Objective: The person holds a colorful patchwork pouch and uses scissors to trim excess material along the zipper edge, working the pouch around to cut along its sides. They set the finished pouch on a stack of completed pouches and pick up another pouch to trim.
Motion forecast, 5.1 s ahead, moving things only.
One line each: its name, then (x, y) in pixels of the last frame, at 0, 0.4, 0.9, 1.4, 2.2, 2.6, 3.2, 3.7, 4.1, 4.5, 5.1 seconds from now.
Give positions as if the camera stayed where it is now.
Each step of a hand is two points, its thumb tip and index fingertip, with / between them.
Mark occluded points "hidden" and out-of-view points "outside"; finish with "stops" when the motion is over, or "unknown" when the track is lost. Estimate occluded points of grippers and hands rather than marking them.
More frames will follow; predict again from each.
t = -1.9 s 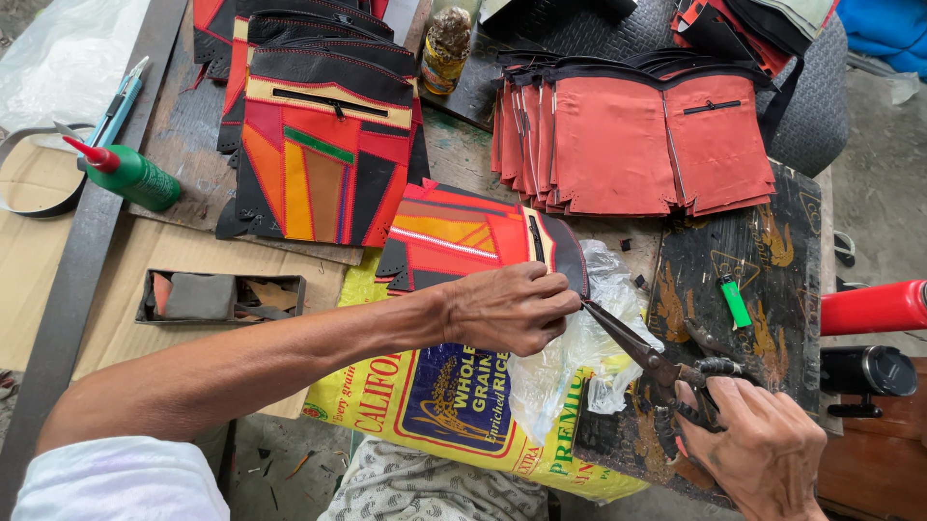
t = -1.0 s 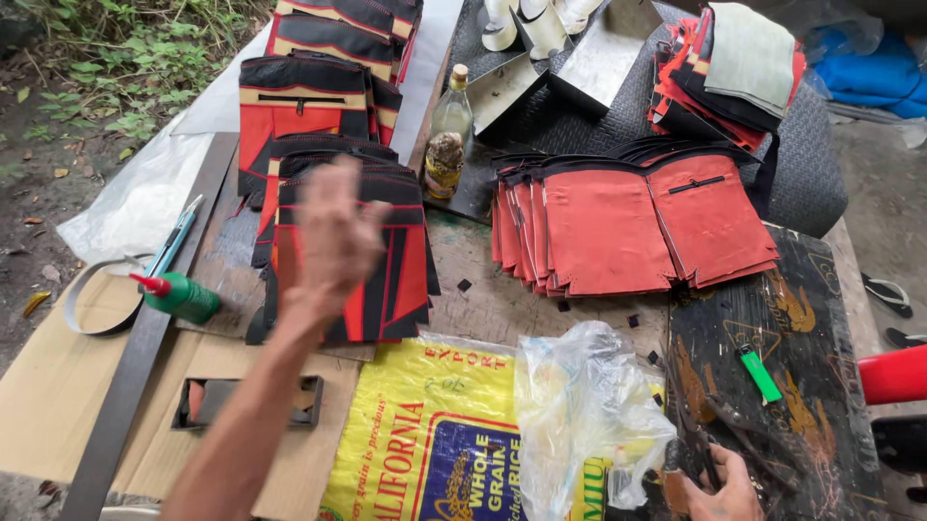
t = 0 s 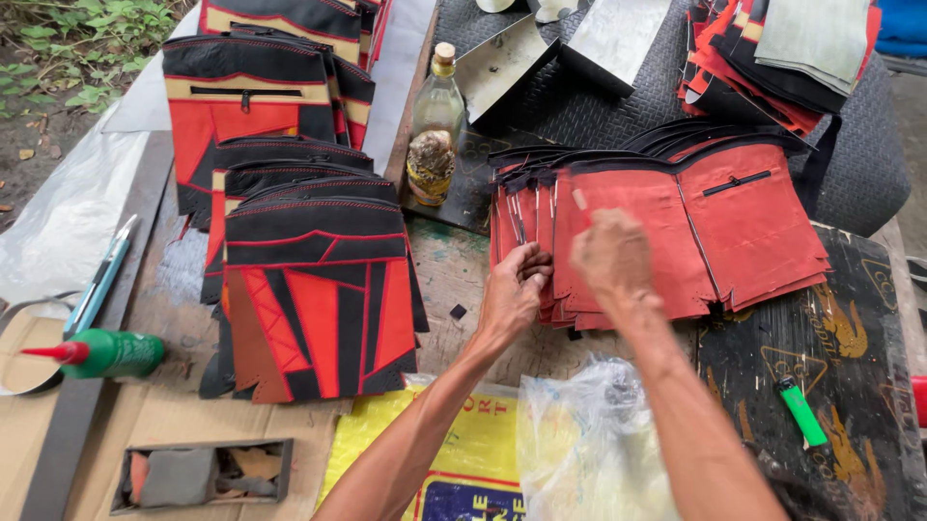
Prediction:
red and black patchwork pouch: (688, 229) (902, 324) (549, 480) (492, 434) (476, 447) (468, 455) (454, 488) (461, 488) (472, 476) outside outside
large black scissors: (720, 500) (721, 516) (721, 516) (721, 516) (721, 516) (721, 516) (721, 516) (721, 516) (721, 516) (721, 516) outside
left hand: (538, 275)/(539, 243) (533, 256)/(521, 199) (469, 392)/(500, 351) (447, 342)/(448, 320) (427, 372)/(434, 348) (451, 402)/(455, 379) (445, 406)/(441, 386) (450, 420)/(441, 388) (471, 387)/(465, 367) (476, 454)/(483, 418) outside
right hand: (597, 224)/(603, 223) outside (795, 386)/(792, 361) (670, 434)/(629, 394) (593, 459)/(587, 451) (583, 482)/(569, 466) outside outside/(575, 520) outside outside outside

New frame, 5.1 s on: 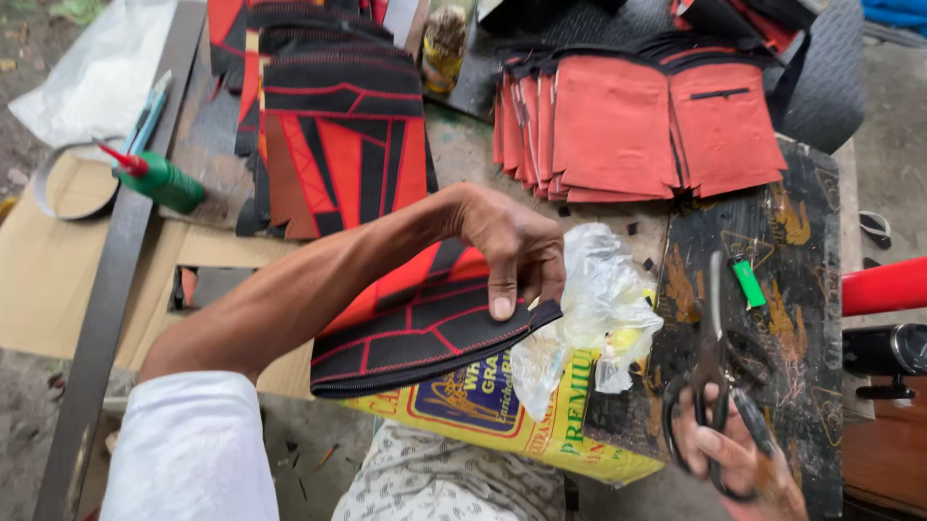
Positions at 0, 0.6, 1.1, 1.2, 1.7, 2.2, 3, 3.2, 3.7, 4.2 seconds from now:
red and black patchwork pouch: (427, 326) (420, 334) (425, 342) (425, 343) (422, 336) (416, 332) (405, 292) (407, 276) (403, 271) (413, 278)
large black scissors: (713, 369) (586, 427) (589, 427) (587, 424) (584, 424) (684, 389) (685, 365) stops
clear plastic bag of zipper sliders: (591, 307) (591, 307) (591, 307) (591, 307) (591, 307) (591, 307) (588, 254) (587, 251) (577, 257) (585, 245)
left hand: (495, 323)/(540, 323) (492, 335)/(522, 329) (492, 344)/(517, 340) (490, 344)/(515, 340) (487, 348)/(511, 344) (485, 337)/(515, 329) (493, 307)/(498, 293) (491, 277)/(499, 260) (491, 258)/(505, 241) (495, 283)/(544, 235)
right hand: (700, 435)/(688, 402) (596, 486)/(601, 438) (596, 481)/(609, 424) (592, 480)/(607, 424) (598, 477)/(611, 422) (657, 419)/(679, 413) (574, 300)/(587, 264) (549, 310)/(580, 243) (607, 258)/(605, 244) (577, 302)/(567, 293)

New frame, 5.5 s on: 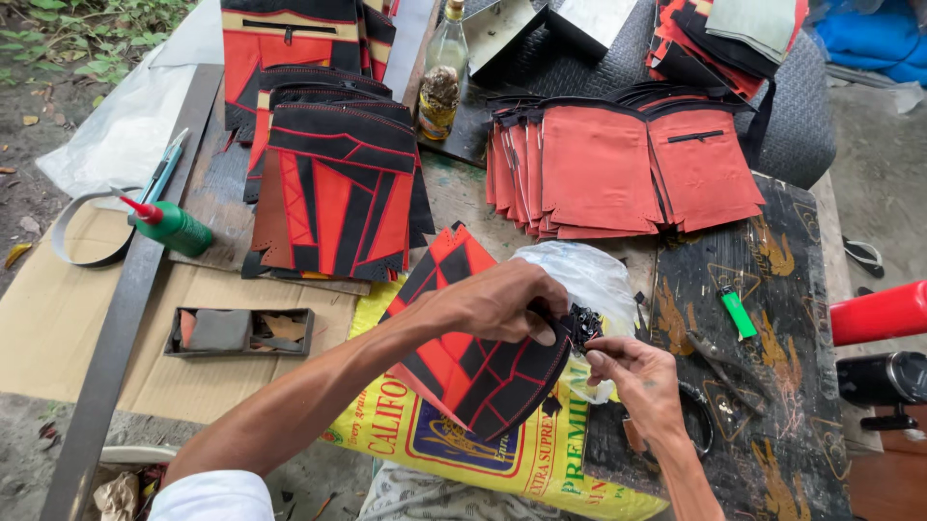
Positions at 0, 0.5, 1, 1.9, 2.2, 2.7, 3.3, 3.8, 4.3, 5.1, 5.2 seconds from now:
red and black patchwork pouch: (475, 340) (472, 343) (467, 348) (462, 355) (463, 358) (460, 357) (458, 329) (511, 360) (497, 380) (497, 390) (497, 391)
small black zipper slider: (582, 349) (568, 347) (592, 319) (557, 329) (554, 329) (546, 327) (339, 111) (530, 259) (528, 290) (538, 322) (539, 326)
left hand: (541, 333)/(556, 317) (540, 348)/(547, 323) (550, 343)/(543, 339) (546, 340)/(542, 341) (539, 339)/(536, 336) (539, 340)/(533, 335) (325, 127)/(339, 136) (514, 272)/(517, 271) (512, 311)/(506, 312) (516, 343)/(513, 339) (514, 345)/(517, 341)
right hand: (592, 353)/(590, 345) (580, 356)/(574, 344) (615, 326)/(605, 315) (568, 334)/(563, 322) (568, 331)/(561, 320) (555, 328)/(554, 314) (588, 328)/(587, 315) (563, 289)/(554, 289) (550, 331)/(559, 295) (542, 358)/(563, 304) (542, 359)/(563, 303)

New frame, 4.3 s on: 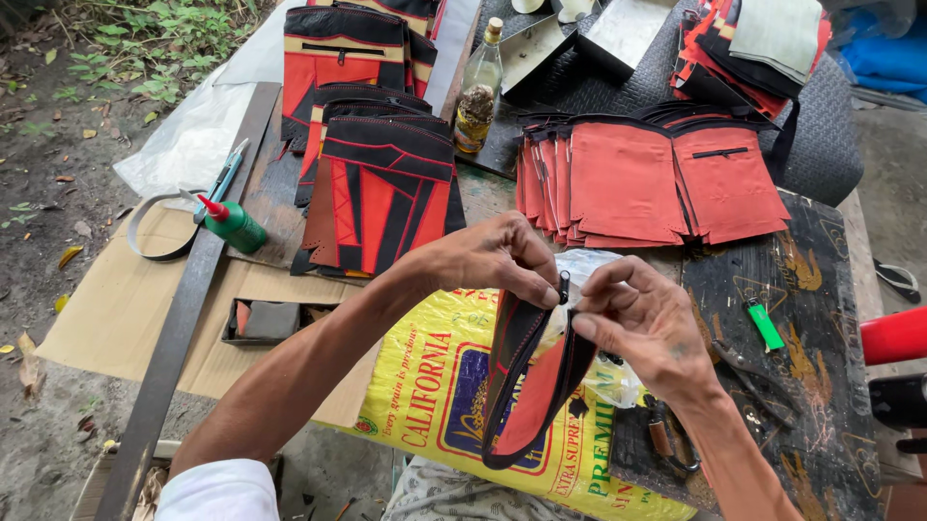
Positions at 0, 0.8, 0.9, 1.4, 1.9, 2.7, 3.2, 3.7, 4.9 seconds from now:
small black zipper slider: (563, 285) (572, 316) (573, 319) (570, 325) (568, 323) (570, 320) (574, 313) (582, 302) (587, 293)
left hand: (548, 304)/(542, 306) (552, 333)/(548, 331) (551, 335)/(552, 333) (557, 332)/(561, 329) (555, 328)/(562, 325) (556, 323)/(564, 322) (563, 315)/(556, 316) (568, 303)/(569, 304) (573, 298)/(578, 298)
right hand: (583, 325)/(592, 292) (575, 351)/(596, 300) (575, 352)/(596, 299) (574, 348)/(573, 328) (579, 340)/(585, 319) (581, 333)/(578, 313) (584, 326)/(582, 308) (593, 306)/(602, 295) (611, 307)/(634, 281)

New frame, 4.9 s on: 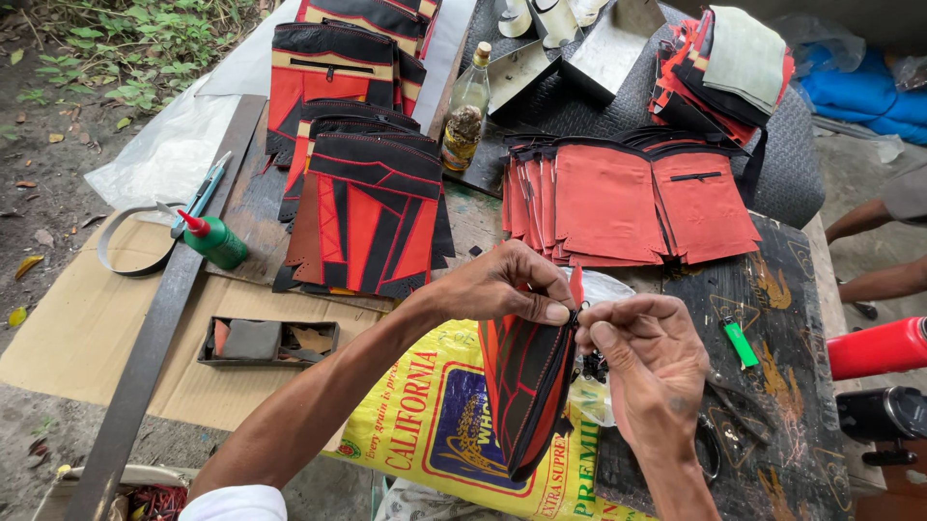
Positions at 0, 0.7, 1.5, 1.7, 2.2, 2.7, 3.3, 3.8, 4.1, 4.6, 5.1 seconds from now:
red and black patchwork pouch: (527, 376) (528, 377) (531, 380) (531, 378) (523, 290) (518, 284) (509, 358) (517, 297) (506, 298) (496, 354) (501, 355)
small black zipper slider: (575, 316) (577, 314) (582, 320) (582, 329) (550, 353) (536, 350) hidden hidden hidden hidden hidden
left hand: (560, 320)/(565, 319) (564, 313)/(568, 316) (567, 318)/(570, 319) (569, 310)/(574, 312) (541, 194)/(540, 204) (536, 194)/(529, 205) (544, 283)/(506, 277) (509, 256)/(524, 268) (546, 284)/(545, 284) (548, 298)/(547, 303) (547, 315)/(555, 302)
right hand: (599, 330)/(620, 304) (598, 338)/(624, 293) (596, 336)/(597, 320) (595, 339)/(596, 325) (560, 348)/(563, 344) (547, 353)/(547, 350) (559, 437)/(561, 437) (532, 311)/(571, 271) (557, 309)/(571, 270) (559, 314)/(557, 287) (572, 323)/(566, 305)

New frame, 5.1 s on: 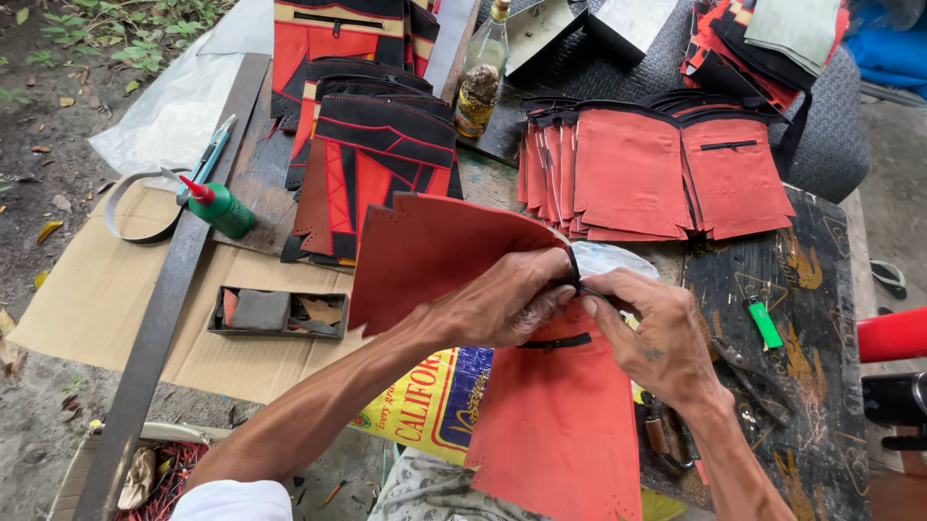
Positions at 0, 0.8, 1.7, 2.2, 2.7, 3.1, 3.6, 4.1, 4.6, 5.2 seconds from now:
red and black patchwork pouch: (514, 333) (520, 341) (503, 306) (507, 292) (509, 288) (504, 311) (555, 294) (559, 313) (557, 321) (551, 329)
left hand: (565, 292)/(574, 279) (566, 299)/(569, 302) (571, 295)/(571, 289) (581, 292)/(583, 287) (583, 288)/(591, 283) (556, 270)/(574, 272) (565, 276)/(559, 265) (568, 290)/(571, 277) (570, 299)/(567, 286) (566, 298)/(560, 292)
right hand: (591, 301)/(585, 282) (582, 322)/(580, 284) (605, 289)/(587, 286) (595, 306)/(600, 280) (594, 298)/(600, 278) (594, 286)/(600, 277) (618, 294)/(625, 279) (638, 307)/(643, 290) (638, 310)/(640, 293) (625, 309)/(627, 298)

